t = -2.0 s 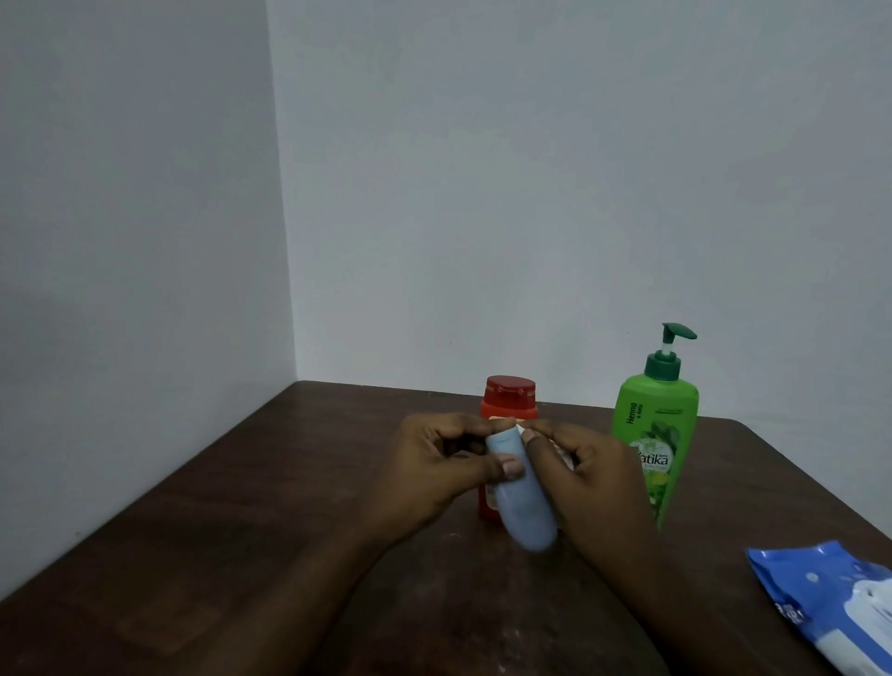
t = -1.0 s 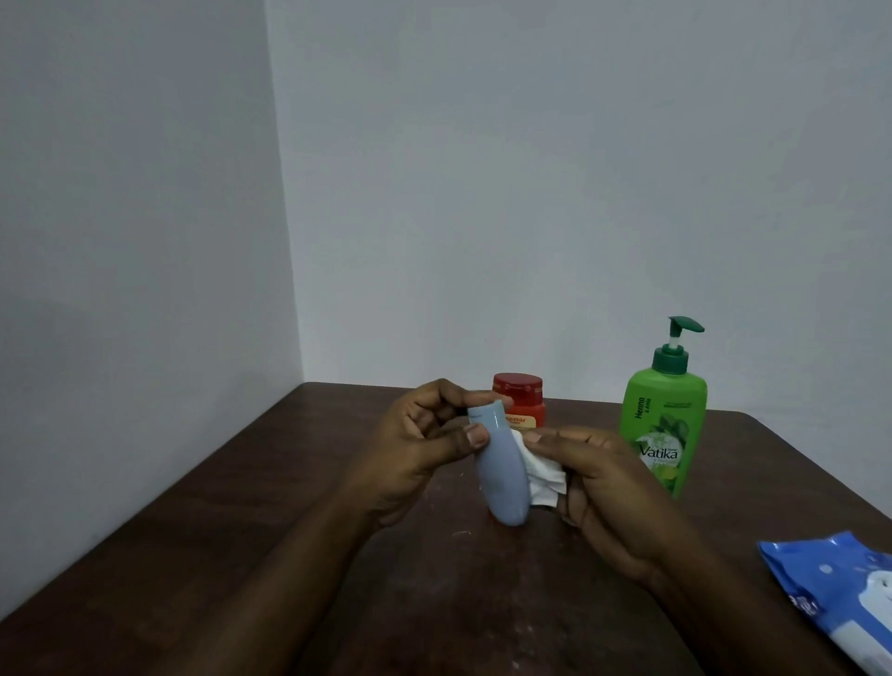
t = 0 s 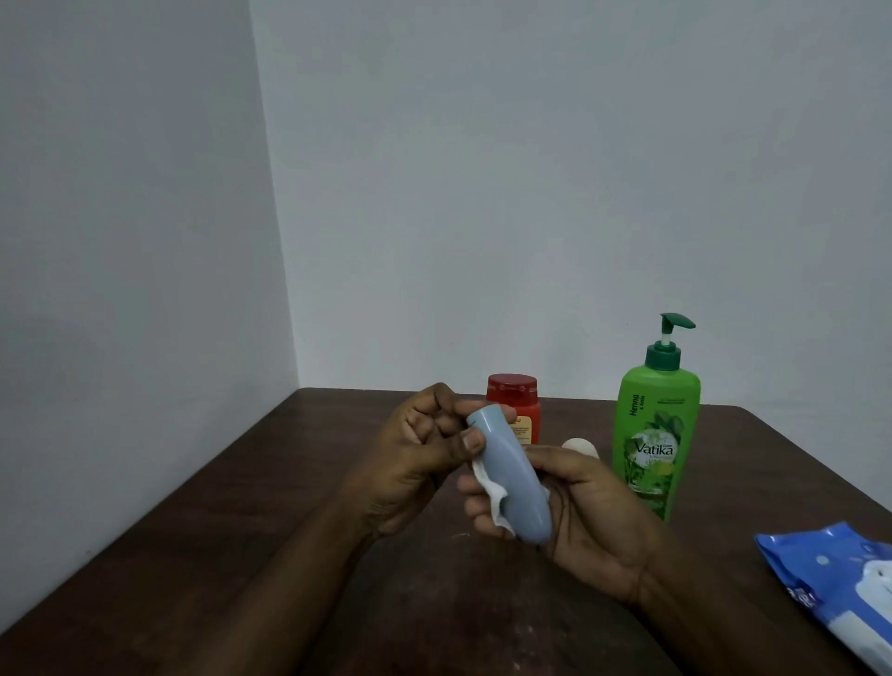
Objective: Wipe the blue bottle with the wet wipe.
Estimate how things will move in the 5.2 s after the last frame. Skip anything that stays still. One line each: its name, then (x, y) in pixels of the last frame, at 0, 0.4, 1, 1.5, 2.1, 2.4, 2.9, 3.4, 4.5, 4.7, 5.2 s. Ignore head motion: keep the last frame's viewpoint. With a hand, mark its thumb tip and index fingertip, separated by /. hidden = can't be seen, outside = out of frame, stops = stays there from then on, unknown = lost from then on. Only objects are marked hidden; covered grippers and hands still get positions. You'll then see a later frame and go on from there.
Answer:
small blue bottle: (513, 477) (493, 416) (476, 434) (464, 404) (518, 451) (474, 415) (523, 459) (487, 432) (496, 438) (496, 443) (487, 439)
white wet wipe: (492, 493) (525, 465) (498, 410) (501, 425) (522, 420) (535, 457) (519, 415) (544, 422) (555, 448) (554, 461) (541, 452)
left hand: (491, 433)/(478, 413) (451, 398)/(443, 381) (476, 407)/(459, 418) (429, 379)/(421, 382) (483, 421)/(473, 417) (438, 389)/(426, 390) (509, 445)/(496, 383) (482, 407)/(505, 417) (516, 453)/(481, 431) (497, 461)/(489, 424) (485, 407)/(498, 443)
right hand: (516, 451)/(470, 455) (540, 432)/(507, 421) (508, 468)/(478, 436) (535, 452)/(499, 416) (545, 422)/(521, 409) (545, 428)/(523, 414) (535, 427)/(523, 401) (562, 409)/(556, 384) (547, 421)/(524, 404) (545, 423)/(523, 413) (544, 423)/(518, 405)

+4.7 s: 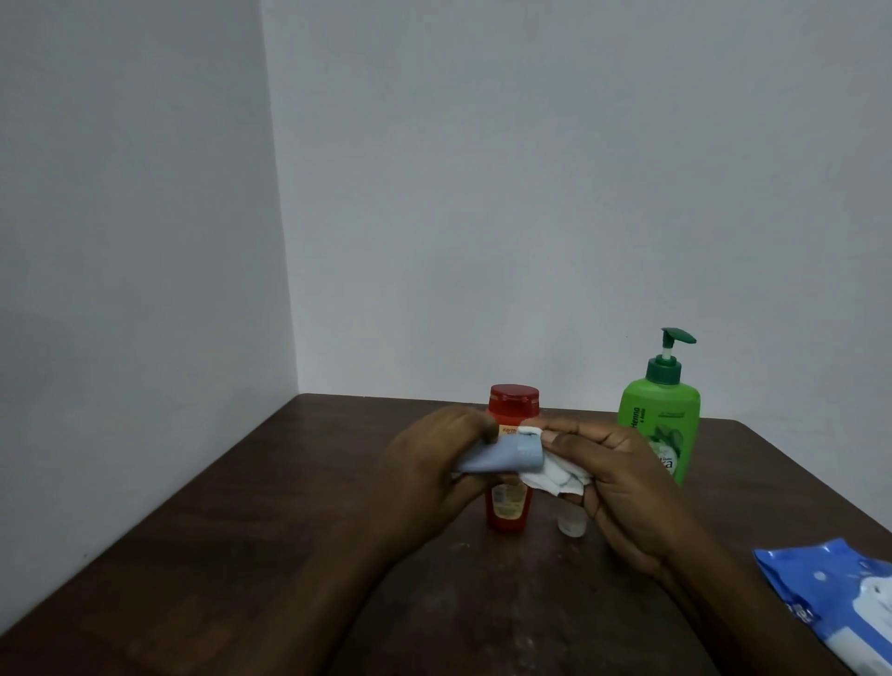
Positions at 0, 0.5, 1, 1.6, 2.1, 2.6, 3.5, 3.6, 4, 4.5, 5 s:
small blue bottle: (499, 454) (490, 451) (502, 430) (458, 437) (508, 474) (447, 427) (475, 468) (484, 484) (451, 455) (480, 485) (459, 461)
white wet wipe: (556, 474) (544, 464) (547, 469) (538, 450) (513, 423) (448, 486) (526, 445) (494, 422) (458, 492) (485, 442) (502, 480)
left hand: (499, 472)/(492, 435) (489, 418)/(501, 454) (501, 447)/(500, 386) (477, 415)/(467, 400) (515, 431)/(543, 440) (438, 399)/(485, 399) (500, 431)/(502, 435) (505, 429)/(516, 433) (440, 409)/(485, 417) (480, 420)/(521, 439) (465, 411)/(484, 426)
right hand: (548, 435)/(526, 425) (547, 435)/(522, 417) (544, 437)/(517, 434) (552, 426)/(536, 411) (544, 449)/(523, 407) (488, 506)/(457, 471) (551, 451)/(533, 415) (528, 461)/(504, 426) (479, 527)/(449, 502) (500, 471)/(483, 444) (516, 464)/(496, 438)

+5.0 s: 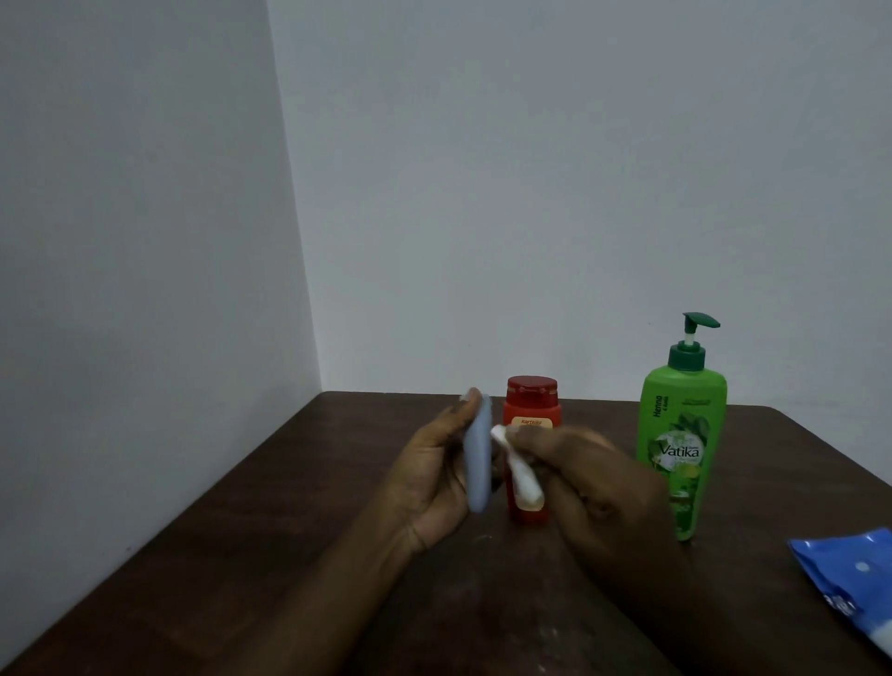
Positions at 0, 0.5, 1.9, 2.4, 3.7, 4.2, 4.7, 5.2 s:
small blue bottle: (478, 453) (480, 472) (496, 480) (459, 442) (449, 466) (461, 470) stops
white wet wipe: (520, 471) (494, 448) (505, 433) (504, 532) (585, 434) stops
left hand: (482, 404)/(501, 418) (484, 412)/(499, 419) (505, 418)/(523, 418) (461, 395)/(472, 396) (467, 493)/(442, 411) (466, 503)/(450, 404) (464, 508)/(450, 404) (470, 507)/(447, 396)
right hand: (534, 456)/(513, 430) (510, 484)/(481, 458) (530, 469)/(510, 440) (509, 493)/(489, 476) (613, 411)/(609, 390) (605, 414)/(599, 392) (608, 413)/(602, 391) (618, 411)/(611, 391)

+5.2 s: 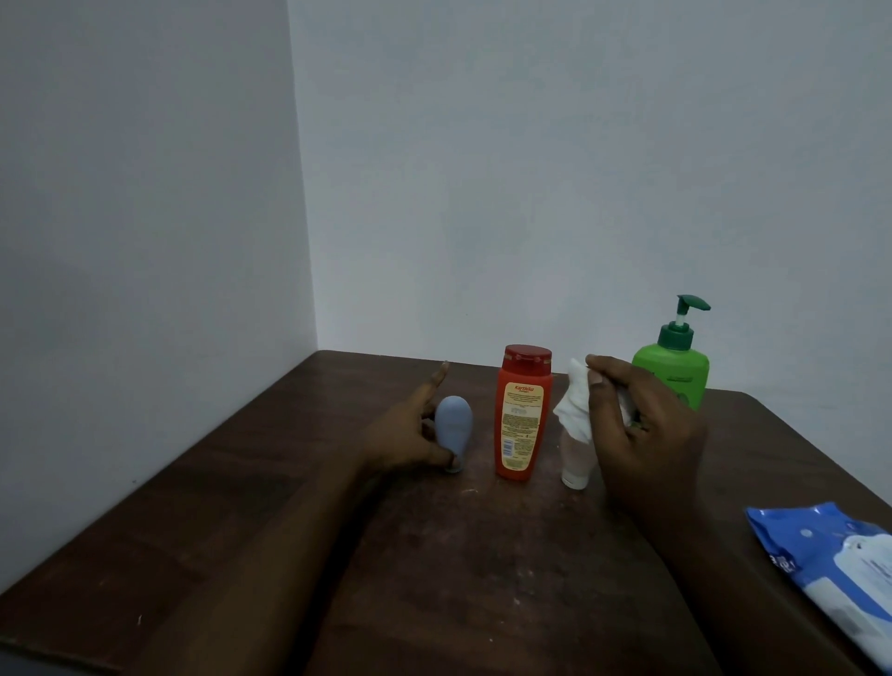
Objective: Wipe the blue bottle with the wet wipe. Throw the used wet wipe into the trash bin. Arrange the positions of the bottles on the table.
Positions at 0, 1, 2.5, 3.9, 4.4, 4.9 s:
small blue bottle: (453, 431) (434, 430) hidden hidden hidden (436, 434)
white wet wipe: (576, 403) (589, 408) outside outside hidden hidden
left hand: (460, 463)/(444, 360) (438, 466)/(430, 360) outside outside outside unknown
right hand: (608, 380)/(603, 362) (628, 377)/(605, 365) outside outside outside outside

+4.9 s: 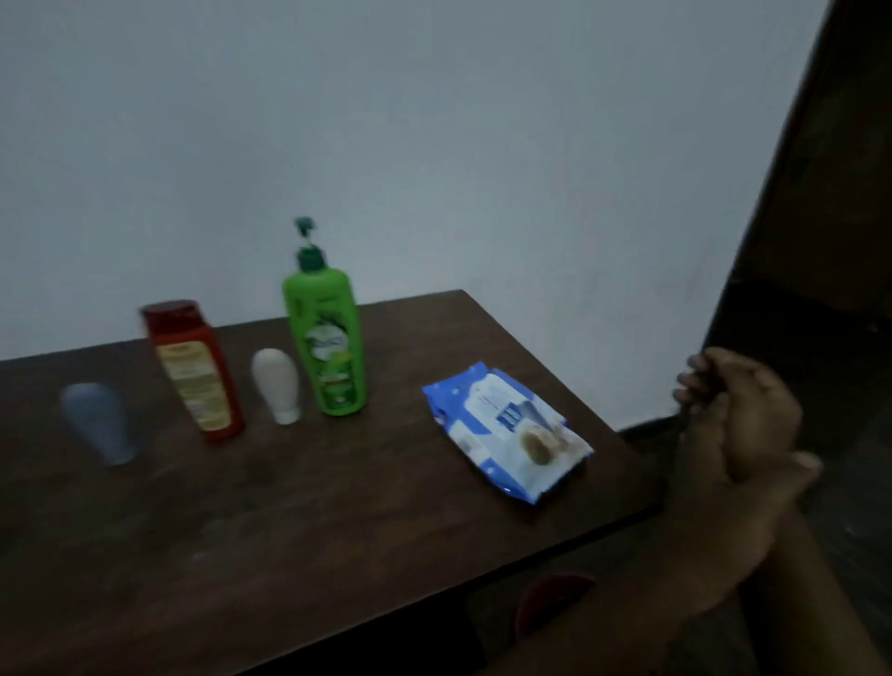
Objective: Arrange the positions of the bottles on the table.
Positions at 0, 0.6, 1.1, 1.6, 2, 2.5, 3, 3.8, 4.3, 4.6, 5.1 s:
small blue bottle: (99, 422) (99, 422) (96, 423) (103, 419) (88, 422) (83, 424) (84, 424) (81, 425) (76, 426) stops
red shampoo bottle: (194, 372) (194, 372) (200, 371) (182, 372) (156, 378) (150, 379) (139, 383) stops
small white bottle: (277, 385) (277, 385) (277, 385) (277, 385) (277, 385) (277, 385) (277, 385) (237, 397) (244, 392) (251, 391) (242, 391)
right hand: (713, 354)/(704, 347) (136, 333)/(162, 262) (187, 376)/(200, 350) (170, 389)/(179, 365) (147, 394)/(158, 368) (144, 398)/(159, 372) (243, 348)/(244, 312) (238, 392)/(233, 373) (247, 403)/(242, 374) (254, 401)/(251, 374) (243, 405)/(242, 359)

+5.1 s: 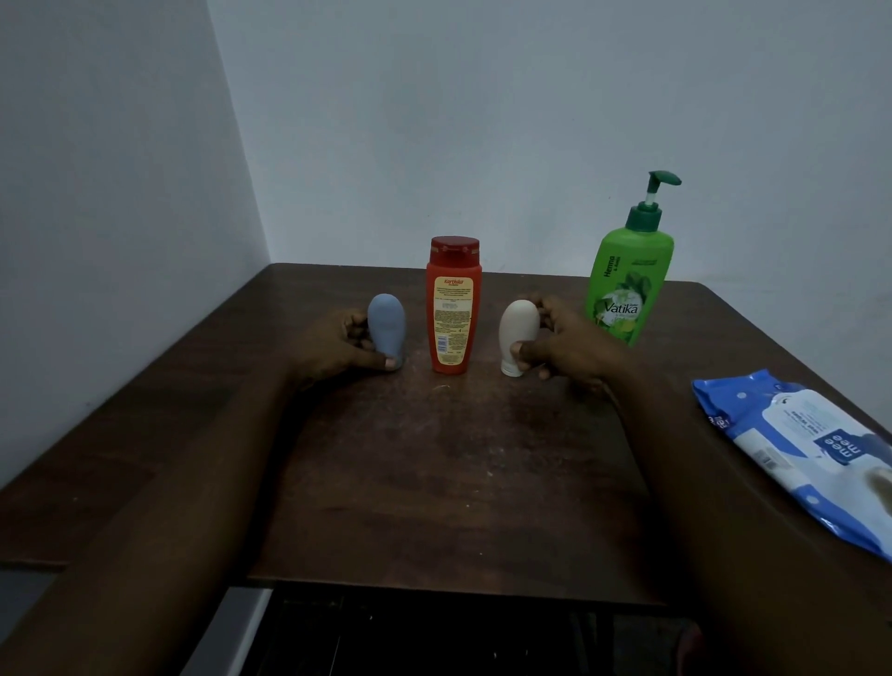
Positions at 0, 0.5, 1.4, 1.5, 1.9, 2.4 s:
green pump bottle: (627, 280) (627, 280) (611, 295) stops
left hand: (398, 366)/(398, 330) (398, 366)/(398, 331) (399, 366)/(393, 330) (399, 367)/(394, 330) (399, 364)/(396, 328) (376, 283)/(364, 293)
right hand: (517, 348)/(518, 306) (617, 228)/(613, 239) (580, 362)/(588, 322) (578, 362)/(586, 321) (580, 362)/(587, 320) (597, 326)/(608, 307)

